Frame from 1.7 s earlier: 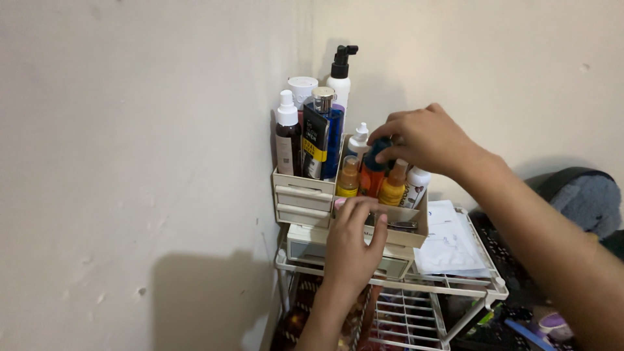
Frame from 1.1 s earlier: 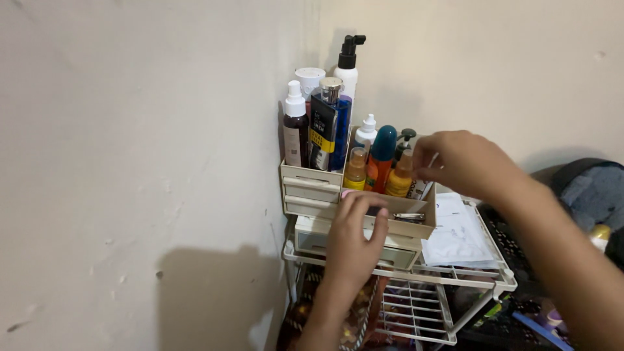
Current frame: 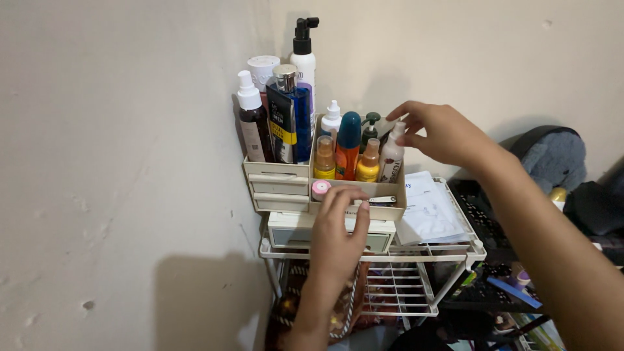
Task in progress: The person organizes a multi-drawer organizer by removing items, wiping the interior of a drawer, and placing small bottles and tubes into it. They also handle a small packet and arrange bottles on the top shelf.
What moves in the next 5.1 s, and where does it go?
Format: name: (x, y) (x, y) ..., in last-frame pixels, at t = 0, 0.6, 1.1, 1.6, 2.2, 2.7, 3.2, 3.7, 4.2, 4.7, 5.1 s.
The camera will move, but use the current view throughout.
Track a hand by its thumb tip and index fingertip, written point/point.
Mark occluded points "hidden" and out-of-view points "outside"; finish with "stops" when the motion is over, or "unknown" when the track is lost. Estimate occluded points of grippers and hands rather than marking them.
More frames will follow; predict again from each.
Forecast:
pink bottle with white cap: (263, 80) (263, 80) (263, 80) (263, 80) (263, 80) (263, 80) (263, 75) (272, 3) (267, 45) (269, 69) (265, 74)
left hand: (365, 205)/(363, 197) (362, 228)/(366, 222) (388, 243)/(390, 241) (450, 238)/(448, 232) (451, 214)/(450, 205) (297, 173)/(314, 166) (269, 160)/(285, 151) (278, 165)/(294, 157) (274, 171)/(289, 160) (271, 174)/(286, 162) (275, 176)/(292, 164)
right hand: (398, 141)/(392, 118) (439, 233)/(437, 214) (445, 235)/(460, 209) (449, 204)/(461, 186) (460, 197)/(465, 182) (274, 52)/outside (270, 85)/(272, 61) outside (265, 35)/outside (265, 66)/(265, 38) (272, 79)/(265, 50)

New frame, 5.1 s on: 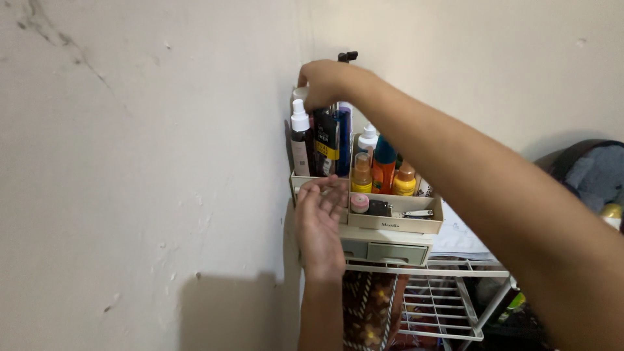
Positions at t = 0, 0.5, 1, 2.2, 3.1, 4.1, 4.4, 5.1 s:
left hand: (316, 189)/(330, 179) (334, 207)/(350, 205) (401, 264)/(381, 230) (405, 286)/(380, 244) (415, 329)/(407, 274) (411, 292)/(400, 265) (417, 295)/(411, 274) (385, 281)/(387, 265)
right hand: (311, 109)/(305, 85) (398, 155)/(397, 141) (400, 267)/(421, 218) (423, 259)/(446, 213) (417, 303)/(418, 259) (495, 243)/(521, 220) (463, 227)/(486, 207) (475, 255)/(477, 236)

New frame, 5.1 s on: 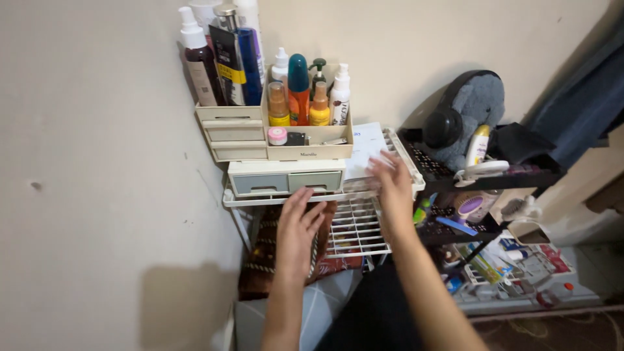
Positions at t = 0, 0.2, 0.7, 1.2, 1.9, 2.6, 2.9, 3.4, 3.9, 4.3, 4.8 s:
left hand: (299, 199)/(304, 188) (298, 194)/(308, 183) (307, 225)/(309, 212) (311, 231)/(315, 214) (308, 189)/(309, 175) (310, 192)/(306, 175) (314, 193)/(310, 175) (324, 195)/(320, 183) (371, 192)/(368, 179) (450, 204)/(454, 199) (519, 182)/(518, 170)
right hand: (376, 168)/(379, 152) (346, 200)/(343, 187) (332, 223)/(325, 214) (328, 240)/(323, 216) (315, 207)/(316, 176) (315, 209)/(326, 170) (319, 201)/(323, 176) (330, 203)/(324, 183) (368, 206)/(367, 183) (478, 213)/(476, 197) (565, 183)/(558, 162)

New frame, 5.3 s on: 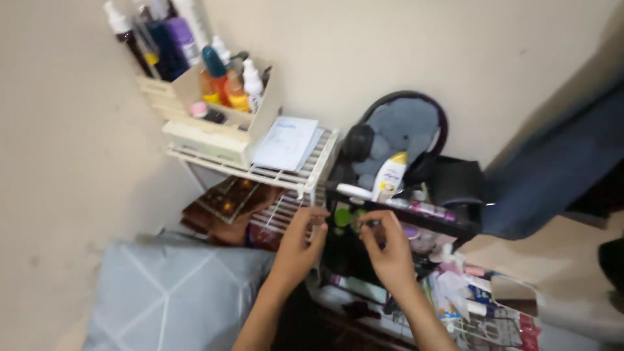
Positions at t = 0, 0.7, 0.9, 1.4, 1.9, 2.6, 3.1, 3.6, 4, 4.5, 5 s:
clear plastic tub of small bottles and tubes: hidden hidden hidden hidden hidden hidden hidden hidden (371, 253) (354, 277) (285, 275)
left hand: (323, 227)/(323, 214) (311, 266)/(318, 267) (320, 272)/(326, 274) (347, 294)/(349, 293) (354, 261)/(355, 251) (355, 262)/(357, 254) (354, 261)/(356, 253) (354, 261)/(356, 253) (354, 267)/(354, 251) (354, 293)/(351, 264) (291, 293)/(272, 255)
right hand: (362, 228)/(364, 219) (363, 294)/(359, 291) (377, 298)/(372, 296) (372, 305)/(374, 293) (360, 269)/(374, 255) (382, 247)/(385, 247) (380, 239)/(383, 236) (385, 245)/(388, 240) (381, 261)/(385, 258) (373, 289)/(379, 287) (315, 281)/(317, 280)

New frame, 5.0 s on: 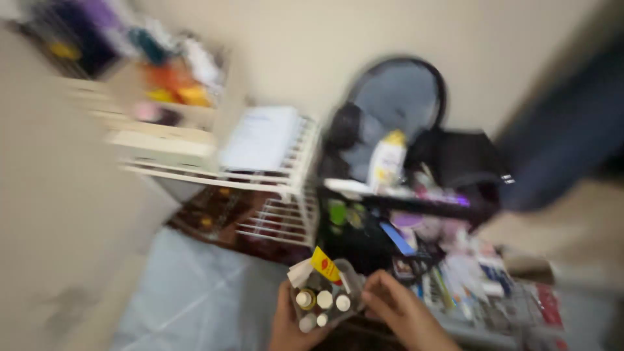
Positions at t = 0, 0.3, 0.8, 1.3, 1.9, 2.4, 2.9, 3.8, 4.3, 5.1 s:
light green plastic drawer: (185, 159) (185, 159) (185, 159) (203, 177) (214, 197) stops
clear plastic tub of small bottles and tubes: (324, 295) (244, 265) (182, 244) (155, 252) (151, 282) (151, 275) (287, 181) (312, 172) stops
left hand: (335, 319)/(303, 270) (239, 289)/(206, 240) (161, 255)/(138, 216) (133, 258)/(109, 218) (127, 298)/(105, 255) (126, 294)/(100, 248) (258, 190)/(234, 161) (304, 187)/(264, 155) (369, 286)/(377, 277) (456, 307)/(461, 296)
right hand: (364, 299)/(366, 298) (287, 232)/(280, 224) (216, 192)/(219, 182) (207, 246)/(205, 228) (185, 229)/(187, 220) (181, 224)/(187, 219) (277, 146)/(285, 131) (295, 179)/(312, 145) (390, 298)/(392, 294) (514, 309)/(513, 308)

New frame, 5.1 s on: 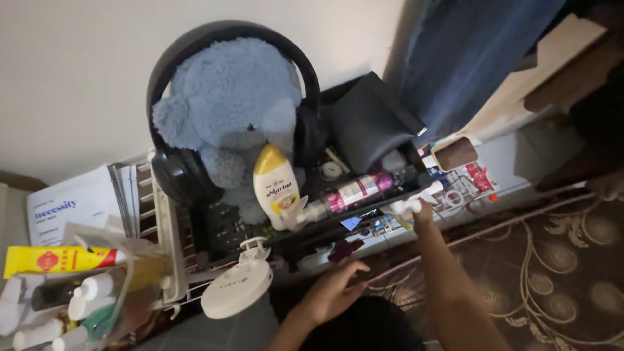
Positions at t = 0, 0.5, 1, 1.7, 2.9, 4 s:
white tissue: hidden (453, 214) outside outside outside hidden
left hand: (367, 286)/(367, 268) (398, 329)/(407, 292) outside outside outside outside
right hand: (411, 199)/(410, 197) (522, 226)/(484, 209) outside outside outside outside

